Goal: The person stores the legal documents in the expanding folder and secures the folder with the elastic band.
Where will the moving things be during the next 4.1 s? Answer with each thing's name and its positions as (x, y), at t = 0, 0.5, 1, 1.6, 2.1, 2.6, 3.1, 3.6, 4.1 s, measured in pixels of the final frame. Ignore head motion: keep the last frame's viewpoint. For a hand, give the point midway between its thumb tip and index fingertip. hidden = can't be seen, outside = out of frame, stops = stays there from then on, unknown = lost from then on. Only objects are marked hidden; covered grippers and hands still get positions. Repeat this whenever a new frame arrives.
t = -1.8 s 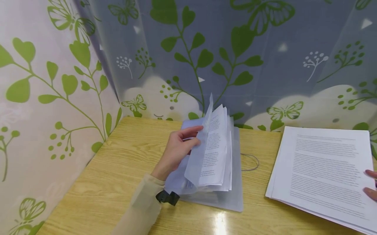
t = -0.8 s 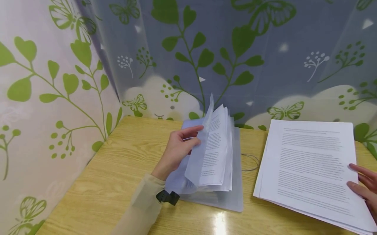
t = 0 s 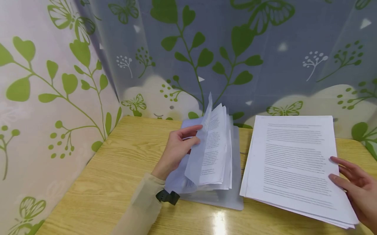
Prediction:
stack of printed documents: (294, 166) (289, 163) (286, 161) (285, 159) (286, 158) (280, 160) (274, 157) (266, 155) (259, 154)
right hand: (322, 162) (317, 160) (314, 157) (313, 155) (315, 152) (307, 154) (301, 151) (291, 149) (284, 148)

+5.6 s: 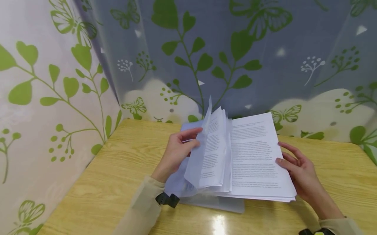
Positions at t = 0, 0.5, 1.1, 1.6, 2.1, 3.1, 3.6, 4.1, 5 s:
stack of printed documents: (252, 157) (250, 157) (249, 156) (247, 156) (245, 156) (243, 155) (242, 155) (241, 155) (239, 157)
right hand: (273, 149) (270, 148) (267, 147) (263, 146) (260, 146) (253, 145) (250, 144) (247, 145) (243, 145)

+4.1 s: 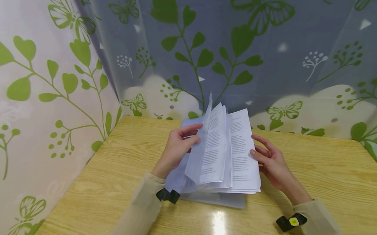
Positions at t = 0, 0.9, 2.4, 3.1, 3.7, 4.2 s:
stack of printed documents: (242, 152) (239, 154) (236, 156) (235, 157) stops
right hand: (247, 141) (243, 142) (238, 144) (236, 144) stops

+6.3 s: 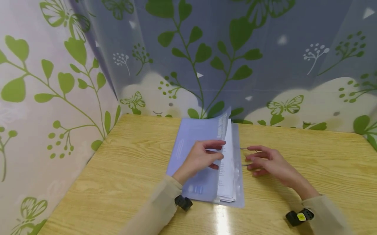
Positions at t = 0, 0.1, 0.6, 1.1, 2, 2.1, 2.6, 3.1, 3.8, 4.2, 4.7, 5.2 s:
gray elastic cord loop: (250, 157) (251, 157) (253, 157) (252, 157) (252, 157) (252, 157) (246, 156) (238, 155) (231, 156) (229, 155) (227, 155) (225, 154)
left hand: (223, 148) (223, 149) (227, 153) (234, 159) (218, 164) (214, 163) (210, 163) stops
right hand: (245, 151) (248, 151) (255, 153) (253, 155) (253, 154) (254, 154) (245, 151) (234, 151) (228, 154) (226, 155) (224, 154) (222, 152)

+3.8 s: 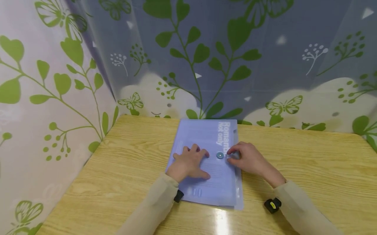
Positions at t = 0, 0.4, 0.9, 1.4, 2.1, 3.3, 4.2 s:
gray elastic cord loop: (230, 157) (227, 157) (226, 156) (224, 156) (220, 154) (220, 154) (223, 156)
right hand: (226, 156) (224, 156) (223, 155) (220, 154) stops

